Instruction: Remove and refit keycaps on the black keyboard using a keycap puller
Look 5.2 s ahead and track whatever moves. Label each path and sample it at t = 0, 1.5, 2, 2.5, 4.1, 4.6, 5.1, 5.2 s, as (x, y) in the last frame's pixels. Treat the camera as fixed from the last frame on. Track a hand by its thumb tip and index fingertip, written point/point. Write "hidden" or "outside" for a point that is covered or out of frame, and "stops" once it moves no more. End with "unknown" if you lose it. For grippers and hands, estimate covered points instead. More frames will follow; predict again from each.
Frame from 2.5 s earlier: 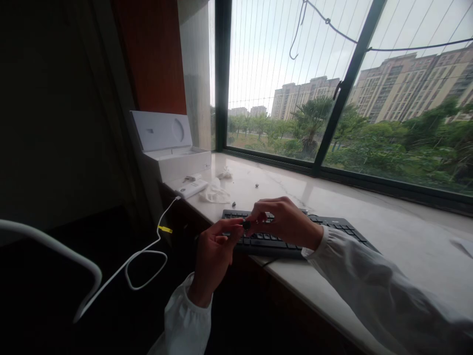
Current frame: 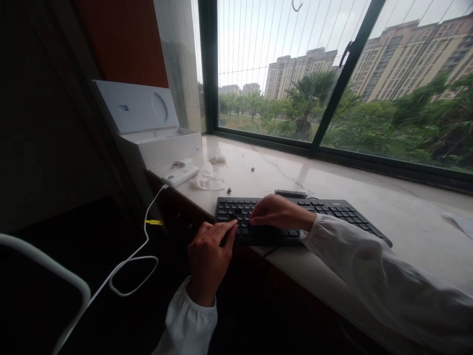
small black keycap: (253, 169) (253, 169) (253, 169) (253, 169) (253, 169) (249, 174) (239, 187) (239, 198)
right hand: (250, 224)/(251, 222) (251, 223)/(250, 221) (253, 223)/(251, 220) (254, 223)/(250, 223) (250, 168)/(253, 163) (246, 165)/(246, 163) (235, 193)/(230, 186) (235, 205)/(230, 196)

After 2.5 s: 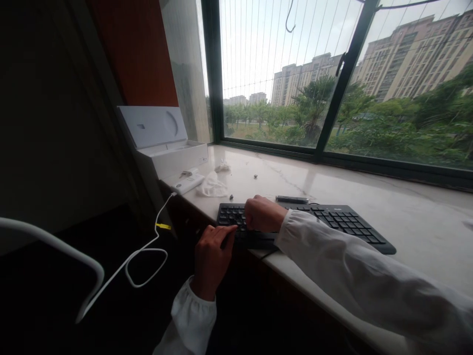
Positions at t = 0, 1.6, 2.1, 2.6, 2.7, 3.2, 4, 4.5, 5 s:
small black keycap: (256, 177) (256, 177) (249, 181) (234, 192) (232, 202) (232, 215) (233, 211) (235, 210) (235, 217)
right hand: (252, 226)/(248, 226) (252, 175)/(255, 169) (247, 172)/(247, 170) (229, 198)/(226, 192) (227, 207)/(224, 200) (229, 222)/(234, 213) (234, 216)/(235, 212) (244, 209)/(238, 208) (244, 217)/(238, 220)

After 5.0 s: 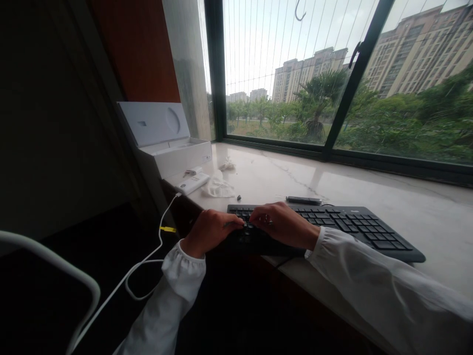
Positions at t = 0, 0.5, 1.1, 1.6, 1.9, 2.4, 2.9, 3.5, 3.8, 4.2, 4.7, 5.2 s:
left hand: (241, 227)/(246, 224) (242, 227)/(247, 224) (237, 232)/(246, 226) (244, 227)/(245, 224) (244, 227)/(248, 223) (245, 227)/(251, 217) (248, 220)/(254, 213) (249, 218)/(254, 221) (247, 217)/(254, 221) (244, 217)/(256, 221) (245, 217)/(255, 221) (234, 209)/(237, 207)
right hand: (258, 222)/(251, 226) (252, 226)/(245, 225) (251, 225)/(244, 227) (259, 212)/(253, 215) (260, 214)/(254, 217) (262, 212)/(255, 215) (262, 212)/(257, 214) (263, 214)/(257, 216) (263, 216)/(255, 218) (262, 216)/(255, 218) (263, 216)/(256, 218) (269, 217)/(250, 217)

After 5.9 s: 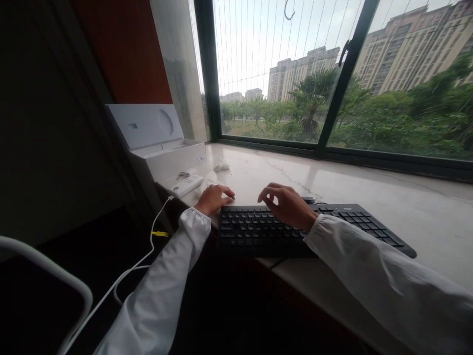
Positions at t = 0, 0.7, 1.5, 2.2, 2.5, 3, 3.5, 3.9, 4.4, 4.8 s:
small black keycap: (233, 199) (237, 211) (240, 227) (239, 229) (239, 231) hidden hidden hidden hidden hidden
left hand: (233, 199)/(235, 196) (236, 219)/(237, 210) (236, 229)/(240, 229) (229, 239)/(238, 235) (234, 237)/(240, 235) (233, 236)/(245, 230) (233, 236)/(241, 233) (233, 237)/(241, 234) (218, 228)/(228, 224) (208, 250)/(216, 241)
right hand: (269, 200)/(259, 203) (258, 217)/(247, 219) (259, 222)/(248, 225) (249, 227)/(236, 225) (245, 232)/(238, 234) (245, 231)/(238, 233) (245, 232)/(238, 231) (244, 233)/(242, 232) (246, 227)/(236, 225) (248, 219)/(239, 214)

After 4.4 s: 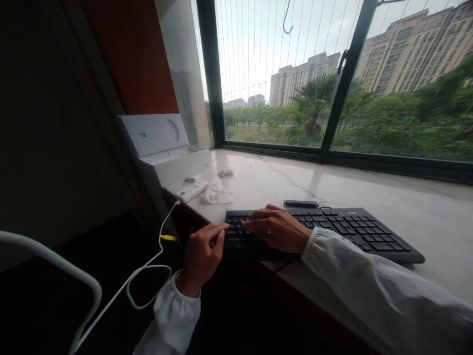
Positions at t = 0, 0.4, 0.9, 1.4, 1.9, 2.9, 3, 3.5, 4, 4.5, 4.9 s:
black wire keycap puller: (302, 204) (302, 204) (302, 204) (302, 204) (302, 204) (302, 204) (302, 204) (302, 204) (302, 204) (302, 204) (294, 189)
left hand: (224, 232)/(233, 228) (215, 252)/(222, 244) (228, 290)/(231, 274) (240, 296)/(246, 288) (235, 279)/(232, 272) (258, 258)/(244, 207) (259, 258)/(245, 207) (258, 260)/(243, 209) (258, 257)/(241, 208) stops
right hand: (251, 230)/(241, 228) (253, 223)/(244, 218) (303, 199)/(304, 195) (279, 211)/(279, 214) (263, 224)/(264, 230) (268, 228)/(269, 231) (269, 228)/(269, 232) (270, 225)/(270, 232) (271, 228)/(271, 234) (291, 203)/(293, 196) (288, 190)/(292, 191)

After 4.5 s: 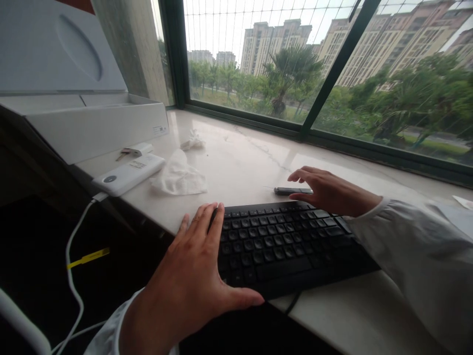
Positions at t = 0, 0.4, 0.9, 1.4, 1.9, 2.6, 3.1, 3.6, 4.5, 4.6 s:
black wire keycap puller: (293, 191) (291, 175) (285, 199) (280, 203) (269, 215) (272, 229) (282, 234) (284, 235) (277, 225) (279, 222)
left hand: (259, 297)/(223, 206) (261, 299)/(225, 208) (260, 296)/(227, 208) (260, 297)/(227, 209) (264, 302)/(226, 210) (231, 223)/(239, 204) (237, 216)/(238, 210) stops
right hand: (289, 195)/(288, 183) (288, 177)/(289, 177) (281, 212)/(275, 197) (273, 195)/(268, 205) (257, 215)/(255, 214) (258, 247)/(256, 228) (272, 263)/(285, 244) (275, 272)/(285, 250) (268, 253)/(272, 233) (267, 251)/(272, 232)

